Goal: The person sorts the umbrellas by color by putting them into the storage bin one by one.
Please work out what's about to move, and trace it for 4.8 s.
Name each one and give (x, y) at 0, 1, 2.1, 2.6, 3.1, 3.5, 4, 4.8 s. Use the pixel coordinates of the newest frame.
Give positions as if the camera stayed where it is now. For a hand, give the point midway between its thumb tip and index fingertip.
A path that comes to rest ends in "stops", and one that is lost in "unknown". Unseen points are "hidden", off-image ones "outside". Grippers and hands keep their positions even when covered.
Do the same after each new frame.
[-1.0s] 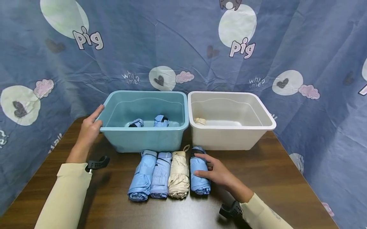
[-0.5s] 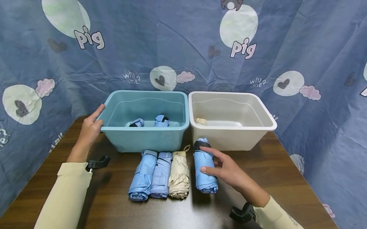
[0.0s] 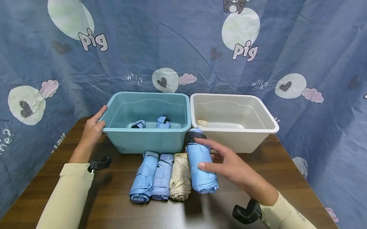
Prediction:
blue folded umbrella with black band: (201, 162) (171, 116) (153, 115) (155, 119) (150, 123) stops
right hand: (192, 151) (162, 105) (144, 107) (147, 114) (150, 116) (150, 113) (153, 108) (181, 132)

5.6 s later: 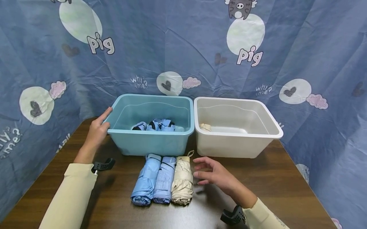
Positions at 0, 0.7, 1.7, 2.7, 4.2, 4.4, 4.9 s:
cream folded umbrella: (182, 181) (182, 181) (182, 181) (192, 178) (236, 125) (235, 116) (228, 110)
right hand: (188, 167) (183, 169) (171, 170) (186, 168) (232, 117) (230, 108) (222, 104)

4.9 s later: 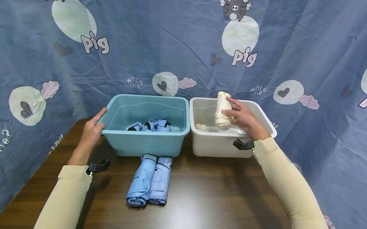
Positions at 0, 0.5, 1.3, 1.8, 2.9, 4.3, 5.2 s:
cream folded umbrella: (224, 111) (220, 117) (222, 122) (218, 127) stops
right hand: (218, 105) (214, 111) (216, 120) (216, 119) (213, 112) (175, 156) (163, 169)

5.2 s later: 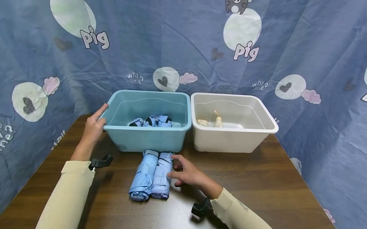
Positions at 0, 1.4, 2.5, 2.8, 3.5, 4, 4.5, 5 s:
lavender-blue folded umbrella: (162, 176) (160, 176) (165, 176) (167, 175) (169, 170) (158, 159) (149, 130) (141, 112)
right hand: (164, 164) (150, 168) (157, 169) (160, 168) (162, 162) (152, 150) (143, 122) (136, 105)

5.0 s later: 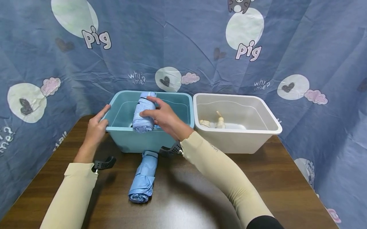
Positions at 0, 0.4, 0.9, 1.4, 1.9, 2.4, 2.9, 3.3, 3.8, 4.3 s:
lavender-blue folded umbrella: (144, 113) (139, 110) (138, 112) (129, 117) (131, 122) stops
right hand: (139, 106) (133, 103) (132, 107) (126, 109) (127, 106) (131, 104) (141, 108) (146, 123) (149, 145) (152, 161)

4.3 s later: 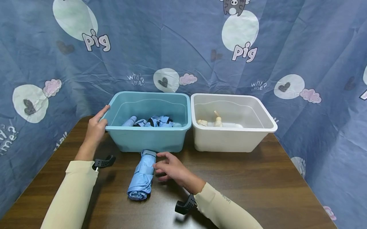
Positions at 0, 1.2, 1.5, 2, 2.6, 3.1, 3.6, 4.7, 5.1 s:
sky-blue folded umbrella: (142, 176) (140, 176) (142, 175) (148, 173) (155, 169) (163, 162) (168, 127) (167, 114) (176, 123)
right hand: (150, 159) (128, 166) (131, 166) (139, 162) (148, 156) (154, 150) (160, 113) (167, 99) (170, 98)

